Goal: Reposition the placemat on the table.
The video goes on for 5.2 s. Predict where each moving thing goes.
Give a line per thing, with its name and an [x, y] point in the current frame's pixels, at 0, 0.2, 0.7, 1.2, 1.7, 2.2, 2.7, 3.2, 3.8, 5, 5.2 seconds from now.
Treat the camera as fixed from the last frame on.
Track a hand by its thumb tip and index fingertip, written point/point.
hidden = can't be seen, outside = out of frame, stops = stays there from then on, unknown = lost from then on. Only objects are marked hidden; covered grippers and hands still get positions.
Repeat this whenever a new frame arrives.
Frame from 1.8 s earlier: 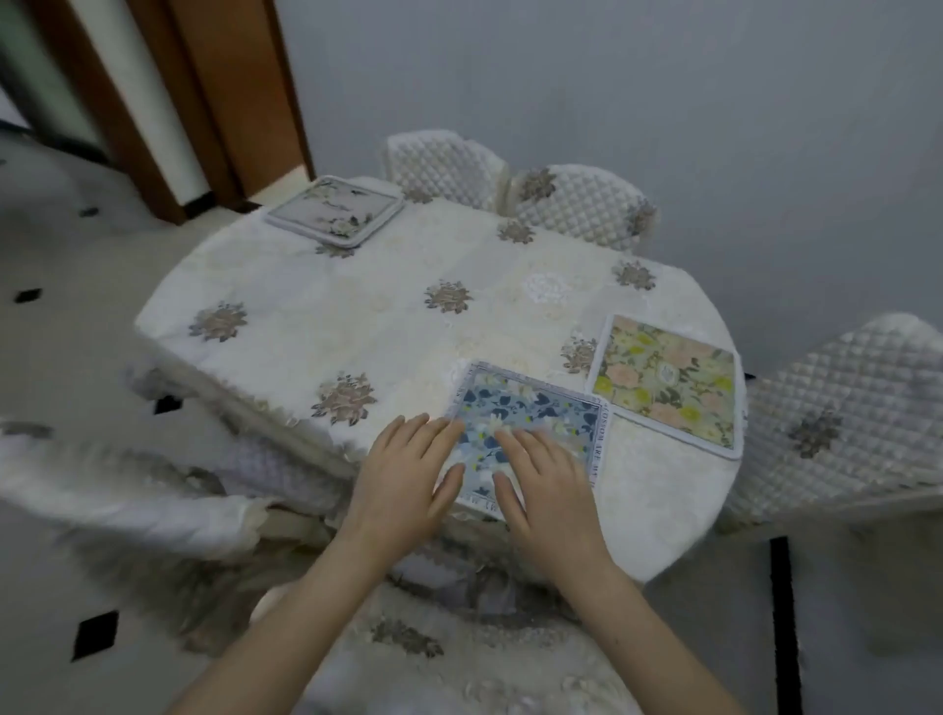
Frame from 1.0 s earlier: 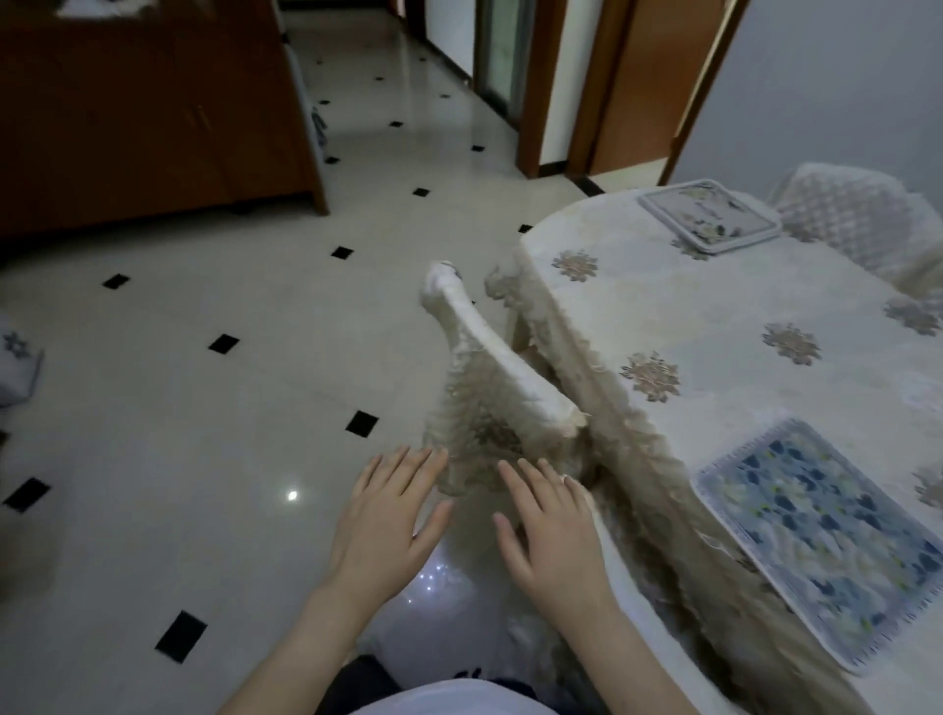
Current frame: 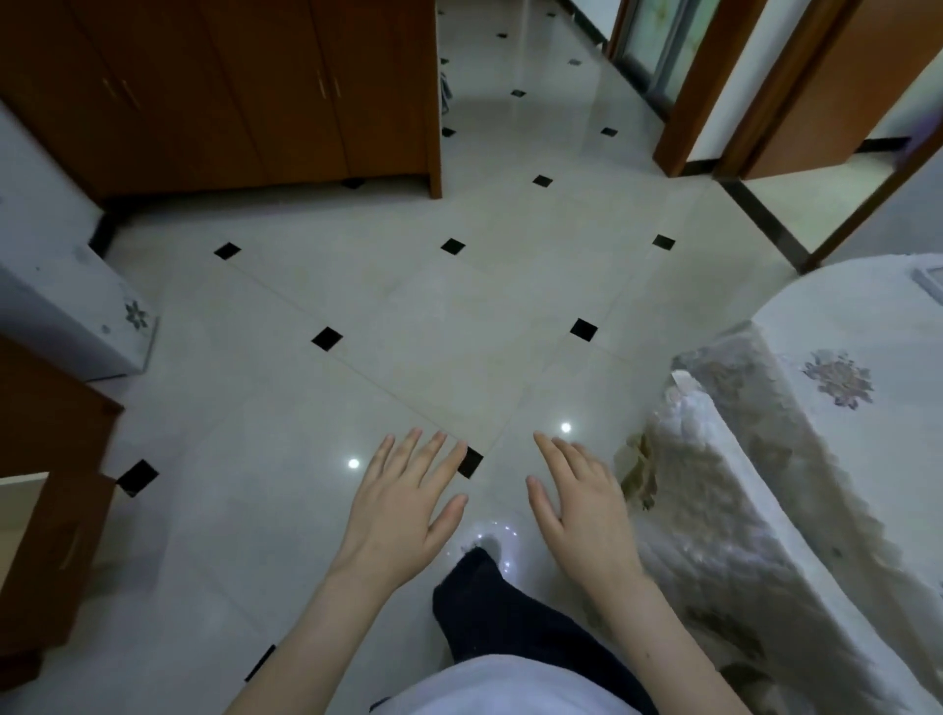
white placemat with corner flowers and script lettering: [933, 280] [933, 280] [933, 280] [933, 280] [933, 280] [933, 280] [933, 280] [933, 280] [933, 280] outside outside
left hand: [460, 487]/[455, 454] [469, 357]/[463, 338] [558, 267]/[564, 255] [638, 164]/[652, 164] [742, 161]/[756, 167] [829, 110]/[834, 124] [894, 98]/[908, 112] outside outside outside outside
right hand: [534, 477]/[540, 437] [544, 353]/[549, 328] [602, 262]/[610, 255] [677, 182]/[696, 186] [774, 177]/[788, 191] [864, 136]/[876, 150] [904, 120]/[922, 137] outside outside outside outside

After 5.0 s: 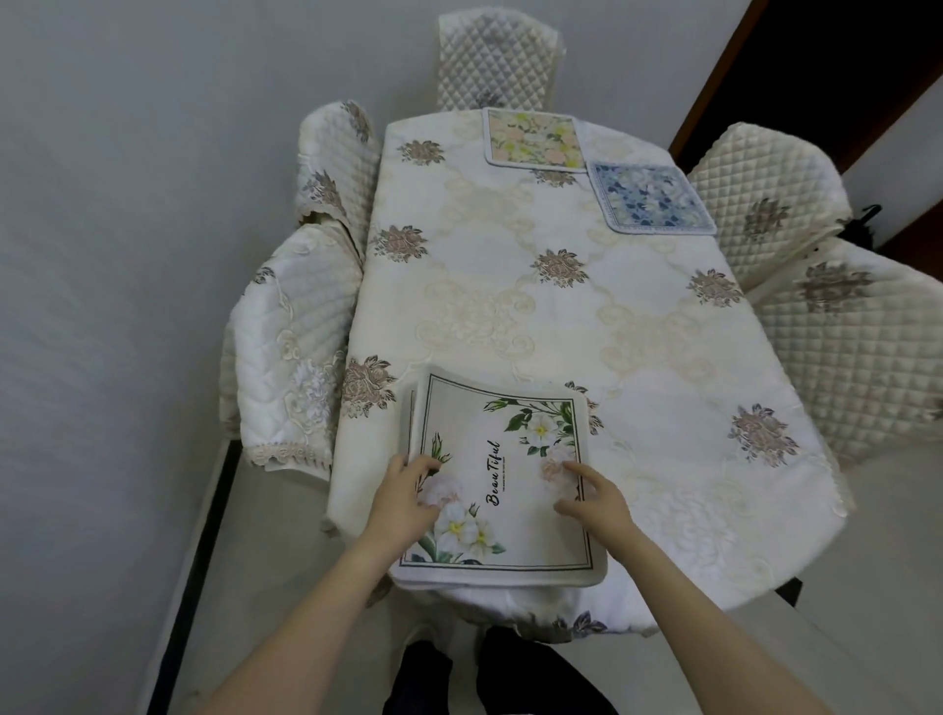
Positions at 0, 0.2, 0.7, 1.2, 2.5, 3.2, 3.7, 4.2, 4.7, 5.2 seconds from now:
white placemat with corner flowers and script lettering: [500, 476] [501, 483] [585, 489] [739, 504] [727, 388] stops
left hand: [430, 508]/[441, 466] [434, 514]/[438, 462] [516, 512]/[521, 453] [685, 534]/[676, 473] [689, 404]/[677, 365] [681, 409]/[659, 390] [721, 350]/[697, 329] [671, 357]/[652, 333] [721, 419]/[708, 388] [691, 416]/[669, 392]
right hand: [561, 508]/[564, 467] [576, 524]/[572, 475] [667, 548]/[675, 489] [842, 566]/[843, 504] [799, 408]/[788, 374] [783, 416]/[771, 385] [719, 346]/[708, 326] [746, 356]/[746, 334] [726, 402]/[715, 381] [774, 409]/[769, 382]

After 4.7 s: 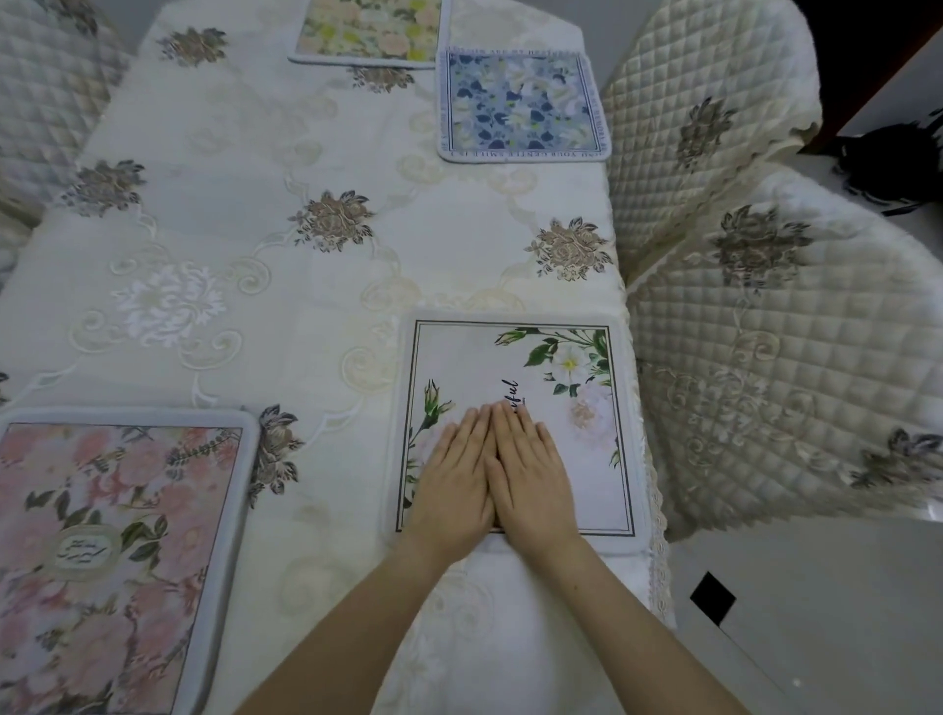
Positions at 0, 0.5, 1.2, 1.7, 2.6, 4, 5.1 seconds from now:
pink floral placemat: [85, 553] [85, 553] [85, 553] [85, 553] [85, 553] [106, 552] outside
left hand: [494, 472]/[491, 419] [433, 471]/[424, 424] [353, 625]/[324, 533] outside outside outside outside
right hand: [494, 449]/[502, 408] [575, 461]/[589, 413] [478, 556]/[450, 470] outside/[274, 677] outside [87, 641]/[135, 579] outside

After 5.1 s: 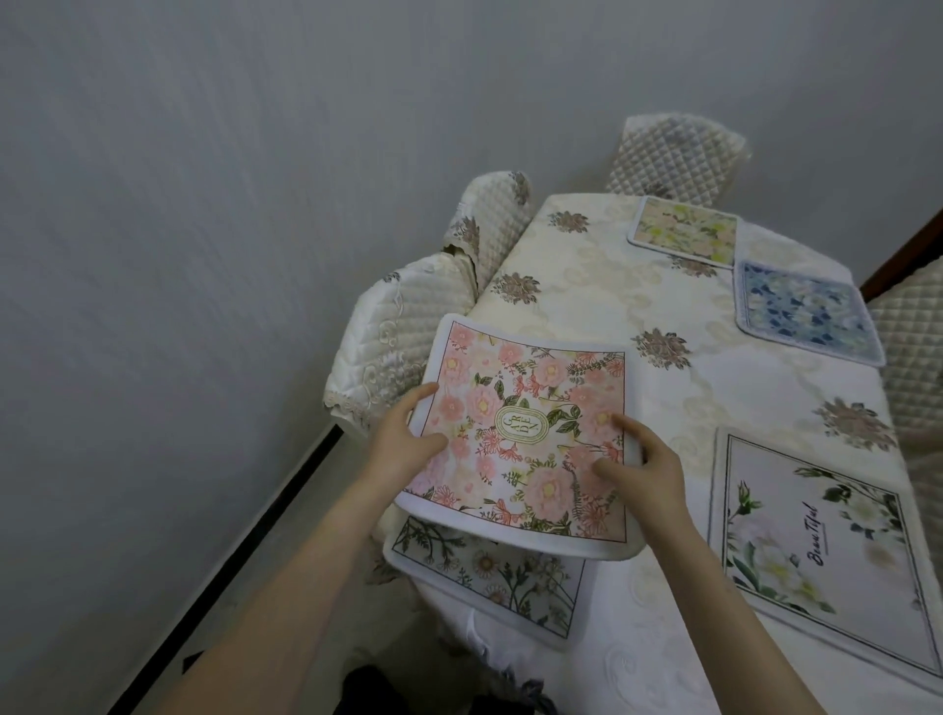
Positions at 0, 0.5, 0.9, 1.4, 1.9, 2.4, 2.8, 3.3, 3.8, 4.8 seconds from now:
pink floral placemat: [522, 429] [420, 396] [317, 367] [328, 276] [378, 232] [435, 195] [480, 188] [545, 178] [575, 209] [567, 260]
left hand: [440, 440]/[436, 387] [328, 394]/[330, 337] [222, 361]/[230, 312] [248, 263]/[256, 227] [315, 213]/[326, 185] [391, 166]/[410, 145] [445, 157]/[464, 141] [518, 144]/[541, 129] [563, 172]/[588, 167] [559, 226]/[579, 229]
right hand: [599, 465]/[610, 417] [478, 443]/[499, 392] [358, 411]/[384, 364] [362, 304]/[395, 275] [402, 258]/[434, 236] [436, 217]/[469, 204] [476, 204]/[507, 195] [534, 193]/[567, 191] [552, 217]/[580, 224] [540, 260]/[561, 272]

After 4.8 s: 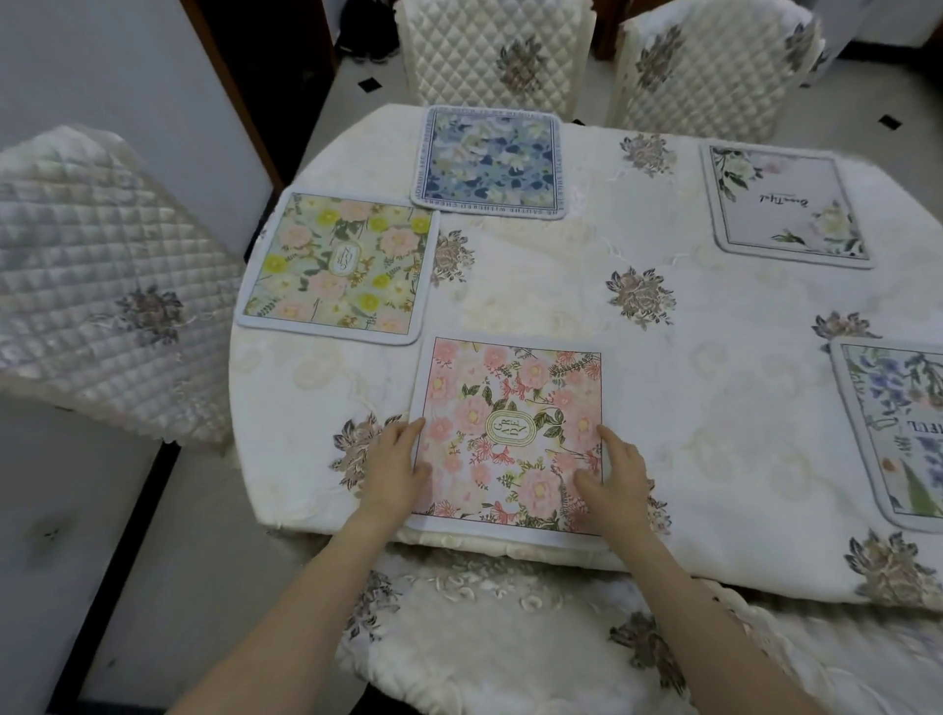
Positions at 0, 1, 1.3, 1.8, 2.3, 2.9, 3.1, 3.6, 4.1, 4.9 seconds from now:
left hand: [423, 464]/[419, 422] [492, 379]/[488, 346] [456, 380]/[448, 343] [497, 454]/[491, 413] [460, 458]/[452, 414] [500, 443]/[497, 401] [537, 518]/[547, 461] [679, 638]/[689, 565] outside/[941, 638] outside
right hand: [579, 474]/[597, 430] [500, 376]/[504, 348] [563, 388]/[577, 357] [498, 439]/[505, 408] [553, 459]/[557, 419] [601, 471]/[607, 430] [647, 556]/[666, 495] [768, 679]/[779, 608] outside outside

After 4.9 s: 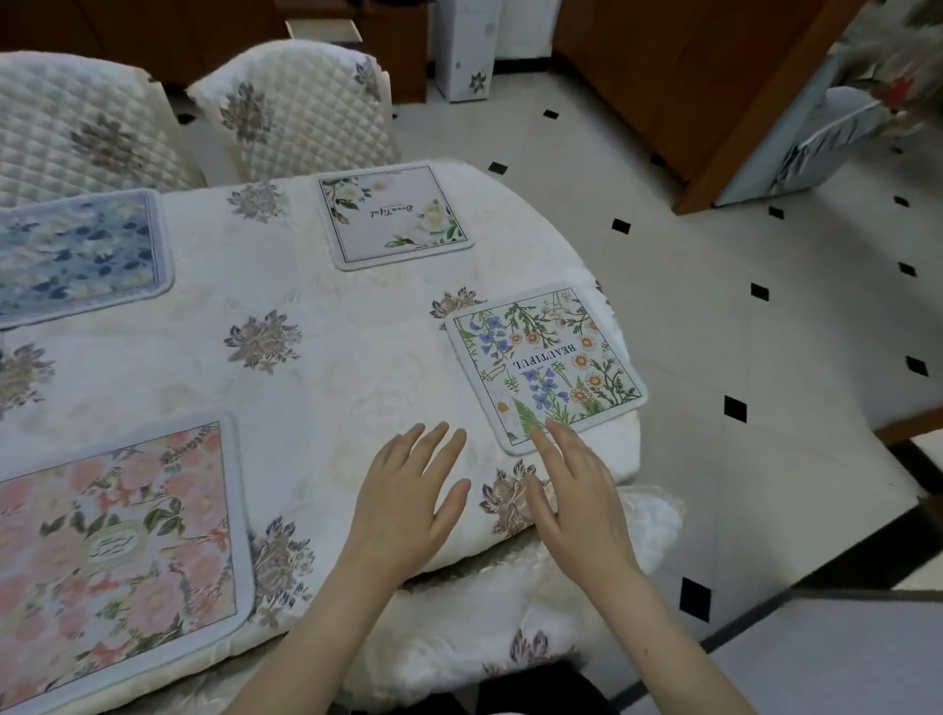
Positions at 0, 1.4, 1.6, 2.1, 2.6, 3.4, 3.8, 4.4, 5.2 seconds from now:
wildflower placemat with BEAUTIFUL in capitals: [544, 361] [534, 368] [536, 371] [487, 418] [473, 435] stops
left hand: [462, 477]/[458, 437] [512, 376]/[488, 351] [500, 384]/[480, 360] [436, 451]/[417, 418] [429, 472]/[411, 446] [452, 382]/[435, 357] [419, 408]/[394, 378] [479, 466]/[462, 436] [439, 484]/[414, 448]
right hand: [531, 473]/[533, 430] [584, 351]/[584, 326] [597, 345]/[593, 322] [556, 400]/[546, 365] [535, 426]/[524, 394] [455, 375]/[445, 351] [495, 374]/[494, 342] [476, 451]/[468, 423] [523, 441]/[513, 407]

